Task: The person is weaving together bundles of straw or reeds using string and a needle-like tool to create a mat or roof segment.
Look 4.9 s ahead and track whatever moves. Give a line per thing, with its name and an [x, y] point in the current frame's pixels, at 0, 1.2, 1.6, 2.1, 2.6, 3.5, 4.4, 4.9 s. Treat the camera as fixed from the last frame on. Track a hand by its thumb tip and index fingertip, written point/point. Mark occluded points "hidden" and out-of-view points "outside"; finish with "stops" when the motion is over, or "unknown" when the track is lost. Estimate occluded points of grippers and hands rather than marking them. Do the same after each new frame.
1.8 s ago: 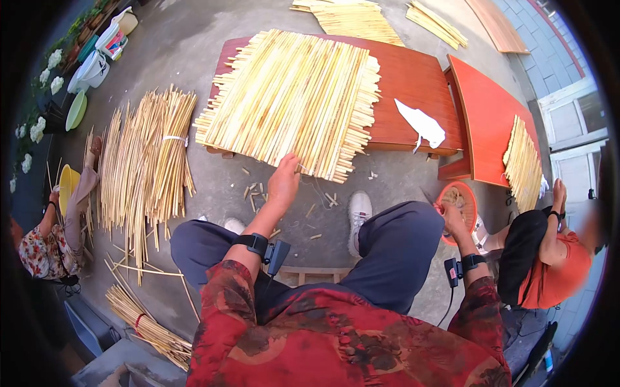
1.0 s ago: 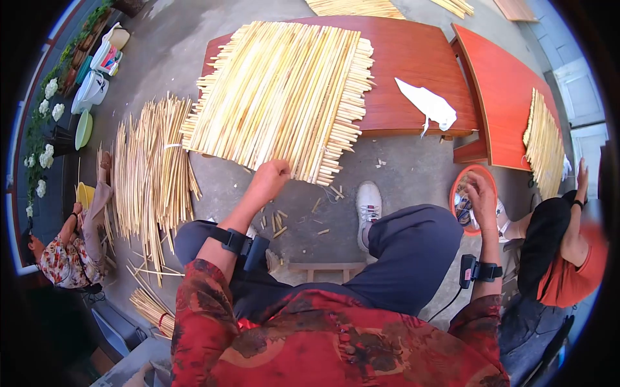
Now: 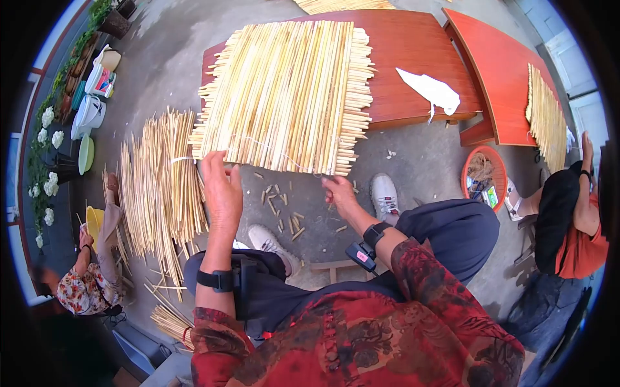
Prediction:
white string with needle: [281, 153] [289, 160] [291, 161] [292, 159] [299, 158] [322, 168] stops
left hand: [235, 168]/[226, 158] [305, 169]/[307, 169] [307, 167]/[309, 167] [309, 165]/[313, 161] [314, 163]/[318, 161] [308, 167]/[309, 167] [316, 171]/[310, 167] [312, 172]/[310, 167]
right hand: [322, 181]/[323, 176] [322, 173]/[322, 175] [336, 168]/[332, 167] [353, 159]/[347, 153] [359, 152]/[352, 149] [348, 175]/[347, 174] [360, 177]/[358, 174] [361, 177]/[359, 176]

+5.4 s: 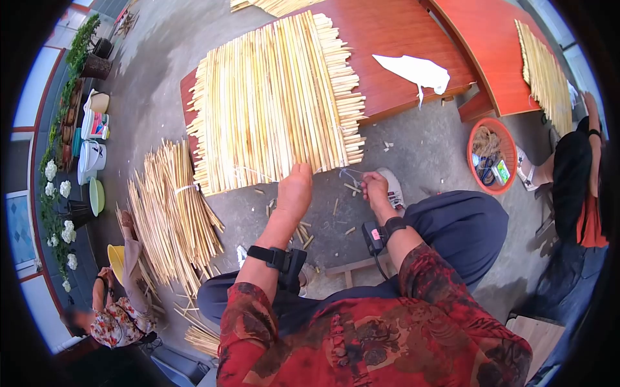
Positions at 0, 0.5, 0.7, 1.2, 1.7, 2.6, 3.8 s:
white string with needle: [325, 171] [317, 173] [317, 173] [327, 169] [326, 168] [276, 153] [238, 193]
left hand: [307, 177]/[306, 175] [300, 185]/[289, 180] [298, 184]/[302, 189] [299, 180]/[301, 179] [297, 156]/[302, 160] [179, 128]/[189, 127] [195, 170]/[206, 171]
right hand: [364, 175]/[360, 175] [363, 175]/[360, 175] [361, 181]/[358, 181] [379, 186]/[376, 187] [377, 189]/[372, 190] [370, 186]/[366, 188] [325, 166]/[323, 153]

